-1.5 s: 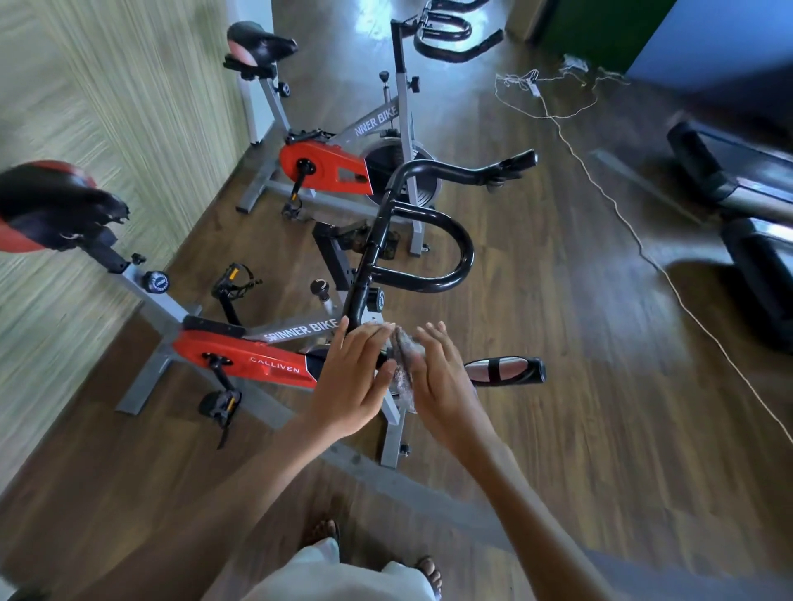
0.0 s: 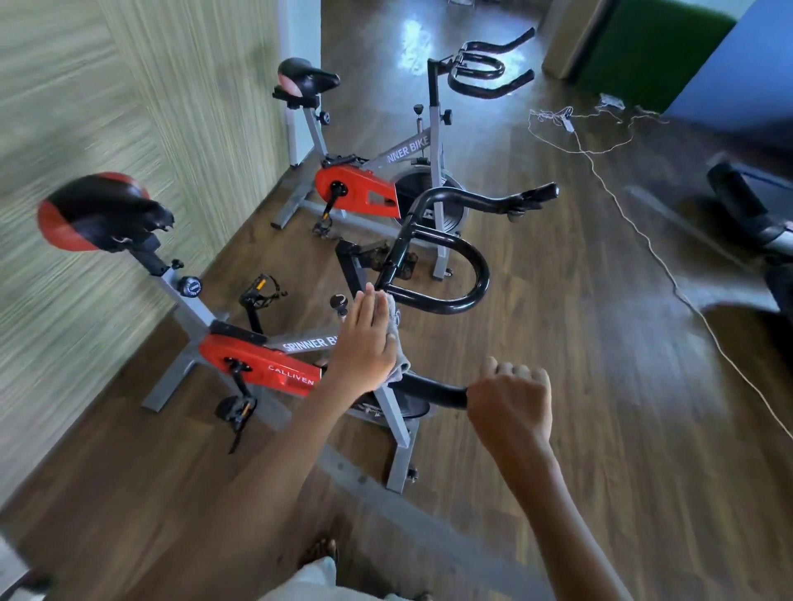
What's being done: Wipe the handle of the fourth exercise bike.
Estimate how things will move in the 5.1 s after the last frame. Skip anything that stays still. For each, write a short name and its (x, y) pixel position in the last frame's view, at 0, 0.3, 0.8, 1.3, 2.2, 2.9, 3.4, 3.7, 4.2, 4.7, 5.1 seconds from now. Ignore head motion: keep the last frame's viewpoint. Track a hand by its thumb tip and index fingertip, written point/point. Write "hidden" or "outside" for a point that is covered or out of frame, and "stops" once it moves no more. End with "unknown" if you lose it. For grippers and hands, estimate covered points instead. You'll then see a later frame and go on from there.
grey cleaning cloth: (392, 344) (400, 365) (393, 376) (417, 378) (389, 376) (374, 379) (387, 380) (373, 369) (369, 377) (387, 393) (371, 355)
left hand: (389, 325)/(375, 288) (399, 361)/(383, 334) (411, 365)/(353, 351) (441, 392)/(427, 360) (401, 378)/(371, 368) (380, 382)/(365, 364) (380, 395)/(385, 360) (371, 401)/(367, 335) (368, 409)/(375, 344) (397, 425)/(395, 365) (354, 367)/(377, 333)
right hand: (495, 399)/(499, 399) (477, 400)/(479, 404) (461, 399)/(470, 408) (473, 414)/(483, 418) (467, 392)/(470, 423) (472, 396)/(476, 393) (471, 394)/(471, 390) (469, 392)/(468, 387) (471, 388)/(469, 390) (471, 385)/(468, 387) (440, 397)/(450, 391)

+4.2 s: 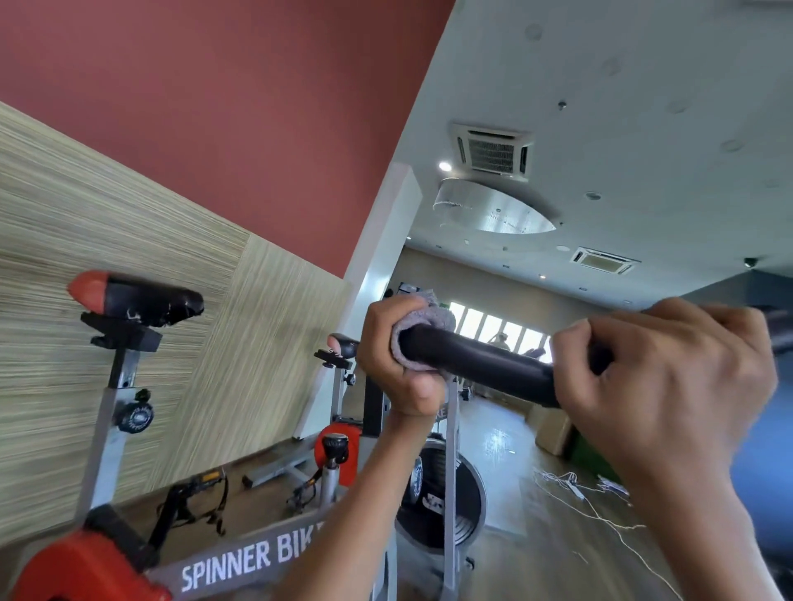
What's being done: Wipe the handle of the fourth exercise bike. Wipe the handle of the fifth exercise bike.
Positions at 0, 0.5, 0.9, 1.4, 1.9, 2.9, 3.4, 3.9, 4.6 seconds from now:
grey cleaning cloth: (419, 327) (450, 339) (420, 325) (451, 336) (463, 342) (478, 343) (484, 268) (625, 445) hidden
left hand: (411, 358)/(434, 300) (469, 388)/(464, 316) (399, 304)/(434, 302) (455, 347)/(466, 316) (460, 331)/(475, 321) (541, 335)/(464, 355) (432, 202)/(451, 262) (514, 366)/(544, 378) unknown
right hand: (613, 316)/(605, 373) (611, 315)/(600, 370) (560, 318)/(566, 381) (573, 315)/(588, 381) (595, 324)/(601, 384) (569, 341)/(589, 392) (604, 447)/(643, 407) (648, 434)/(613, 491) unknown

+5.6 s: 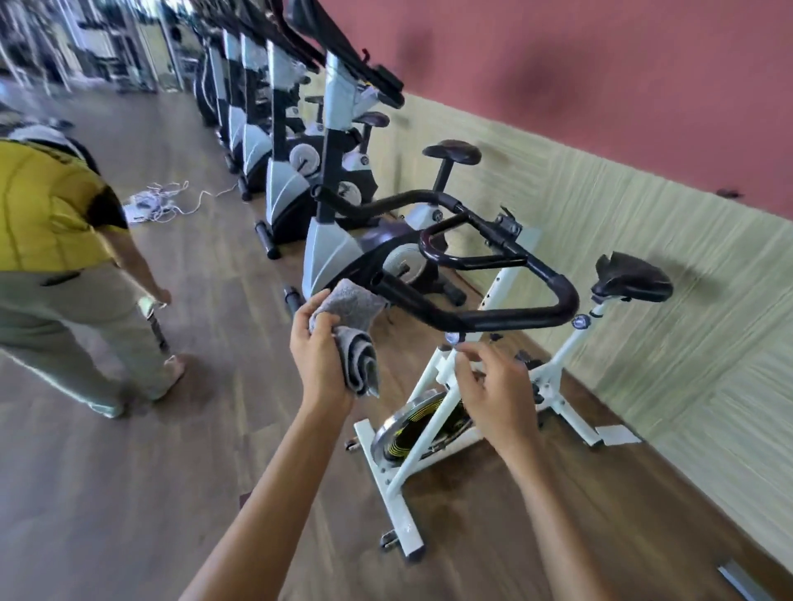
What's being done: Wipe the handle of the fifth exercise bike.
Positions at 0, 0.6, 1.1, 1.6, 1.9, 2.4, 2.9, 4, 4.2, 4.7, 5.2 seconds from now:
grey cleaning cloth: (349, 332) (407, 278) (408, 275) (415, 285) (413, 281) (424, 261) (390, 289) (404, 288) (397, 288) (382, 293) (386, 298)
left hand: (331, 322)/(332, 298) (403, 270)/(411, 263) (406, 275)/(412, 269) (416, 280)/(421, 277) (411, 269)/(412, 275) (420, 248)/(425, 249) (449, 304)/(432, 300) (450, 312)/(438, 288) (458, 315)/(433, 296) (445, 287)/(420, 300) (459, 282)/(433, 296)
right hand: (459, 355)/(454, 351) (477, 289)/(479, 318) (475, 292)/(476, 321) (476, 294)/(476, 320) (477, 295)/(475, 320) (497, 291)/(503, 319) stops

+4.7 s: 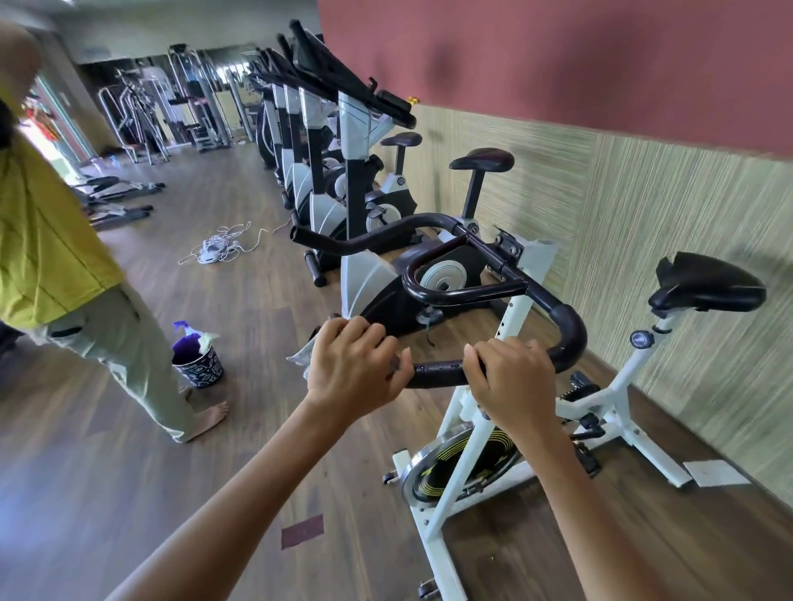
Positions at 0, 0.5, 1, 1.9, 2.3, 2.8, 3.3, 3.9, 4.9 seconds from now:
grey cleaning cloth: (325, 352) (325, 359) (335, 353) (365, 353) (382, 382) (379, 389) (368, 373) (374, 378) (343, 356)
left hand: (399, 339)/(375, 355) (413, 334)/(385, 352) (408, 357)/(394, 349) (390, 365)/(398, 335) (388, 382)/(335, 381) (385, 400)/(316, 380) (373, 379)/(311, 370) (383, 385)/(320, 372) (357, 362)/(289, 352)
right hand: (475, 340)/(485, 371) (476, 341)/(485, 370) (480, 340)/(486, 372) (483, 345)/(486, 378) (484, 360)/(491, 391) (483, 371)/(490, 396) (475, 380)/(484, 350) (472, 377)/(482, 353) (468, 385)/(479, 355)

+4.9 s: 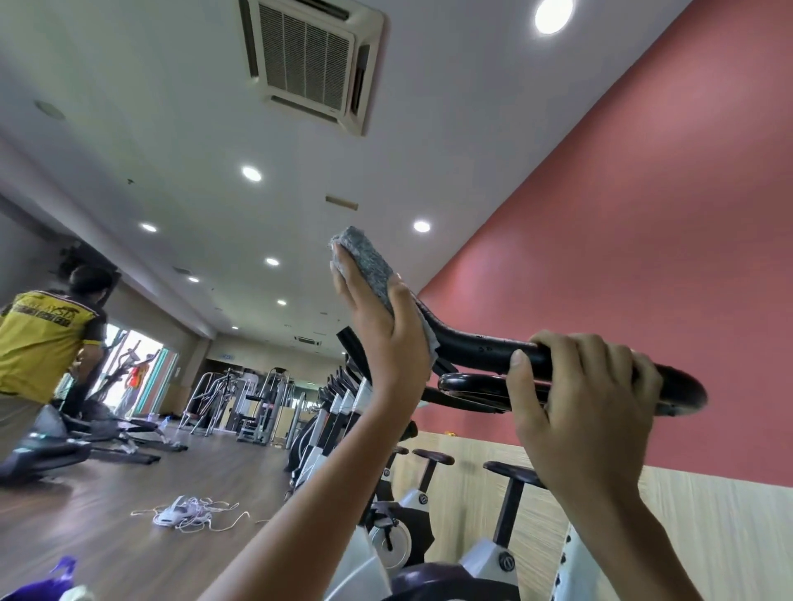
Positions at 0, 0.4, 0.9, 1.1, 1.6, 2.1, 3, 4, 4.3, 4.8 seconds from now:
grey cleaning cloth: (378, 283) (412, 296) (395, 300) (419, 319) (411, 329) (462, 352) (617, 379) (513, 353) (549, 361) (640, 380)
left hand: (393, 281)/(333, 245) (442, 321)/(447, 287) (456, 305)/(433, 291) (528, 339)/(478, 325) (513, 336)/(465, 339) (565, 340)/(539, 370) (492, 327)/(456, 358) (430, 306)/(407, 334) (431, 299)/(402, 327) (538, 335)/(512, 374)
right hand: (529, 350)/(541, 347) (588, 328)/(581, 364) (585, 335)/(581, 372) (588, 334)/(580, 371) (572, 346)/(564, 372) (609, 320)/(576, 338) (616, 344)/(613, 371) (518, 325)/(522, 367) (549, 334)/(558, 372) (618, 351)/(643, 381)

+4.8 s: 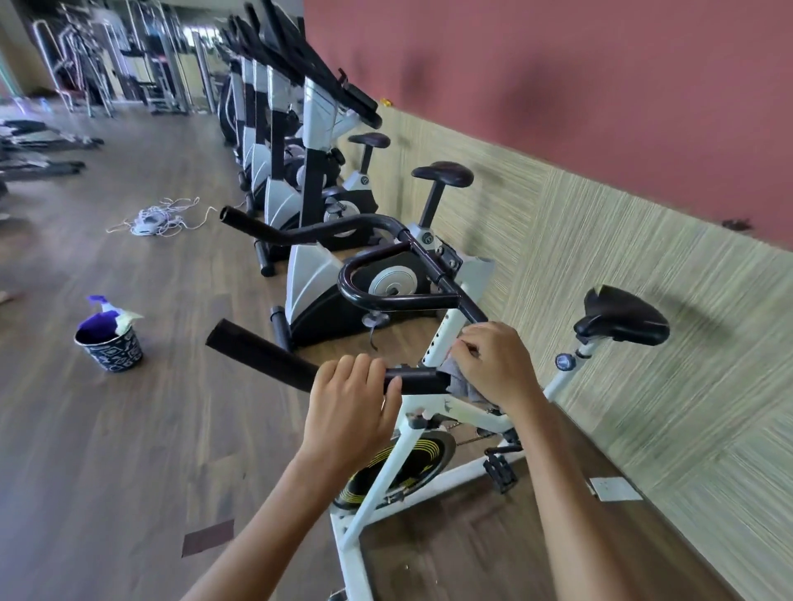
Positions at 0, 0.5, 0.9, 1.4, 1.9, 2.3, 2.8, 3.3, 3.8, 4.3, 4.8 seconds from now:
grey cleaning cloth: (463, 372) (440, 386) (453, 389) (399, 387) (371, 393) (381, 396) (386, 388) (424, 382) (389, 380) (420, 378) (458, 384)
left hand: (393, 371)/(377, 384) (385, 382)/(374, 378) (389, 396)/(378, 381) (310, 381)/(310, 360) (308, 384)/(310, 362) (307, 384)/(315, 361) (305, 384)/(315, 359) (317, 385)/(317, 353) (323, 381)/(317, 354) (320, 387)/(319, 357) (321, 390)/(318, 359)
right hand: (461, 338)/(468, 365) (456, 372)/(453, 384) (454, 395)/(481, 374) (391, 392)/(388, 373) (354, 398)/(376, 364) (380, 408)/(392, 368) (379, 396)/(399, 365) (443, 395)/(449, 365) (390, 382)/(401, 359) (427, 382)/(432, 358) (469, 393)/(471, 361)

